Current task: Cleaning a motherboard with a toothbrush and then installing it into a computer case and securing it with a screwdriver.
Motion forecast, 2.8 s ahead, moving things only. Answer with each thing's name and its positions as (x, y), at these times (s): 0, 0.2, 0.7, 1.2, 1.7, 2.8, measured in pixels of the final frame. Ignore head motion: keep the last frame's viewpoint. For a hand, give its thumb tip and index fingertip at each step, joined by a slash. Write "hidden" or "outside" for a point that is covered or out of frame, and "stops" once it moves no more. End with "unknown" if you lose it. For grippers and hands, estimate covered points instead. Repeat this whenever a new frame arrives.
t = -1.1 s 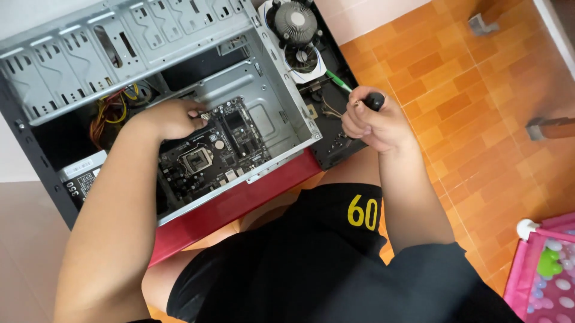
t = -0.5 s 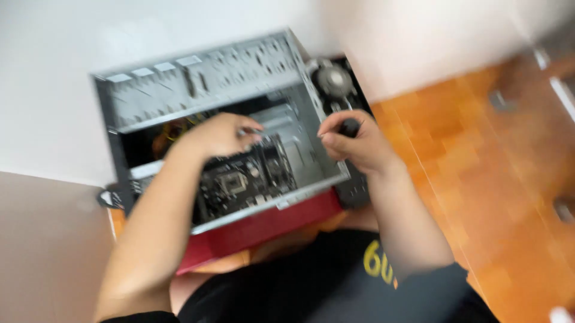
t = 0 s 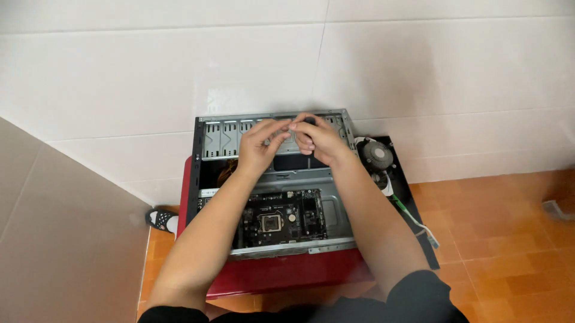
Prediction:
black-handled screwdriver: (309, 126) (306, 129) (314, 135) (322, 124) (315, 122) (311, 116)
small silver screw: hidden hidden (282, 126) (287, 129) (286, 127) (275, 117)
left hand: (288, 133)/(288, 119) (285, 132)/(288, 124) (281, 129)/(284, 124) (285, 131)/(288, 128) (281, 129)/(284, 125) (272, 118)/(275, 113)
right hand: (292, 125)/(294, 123) (290, 128)/(292, 127) (309, 113)/(313, 125) (353, 105)/(323, 114) (342, 103)/(318, 114) (300, 115)/(289, 108)

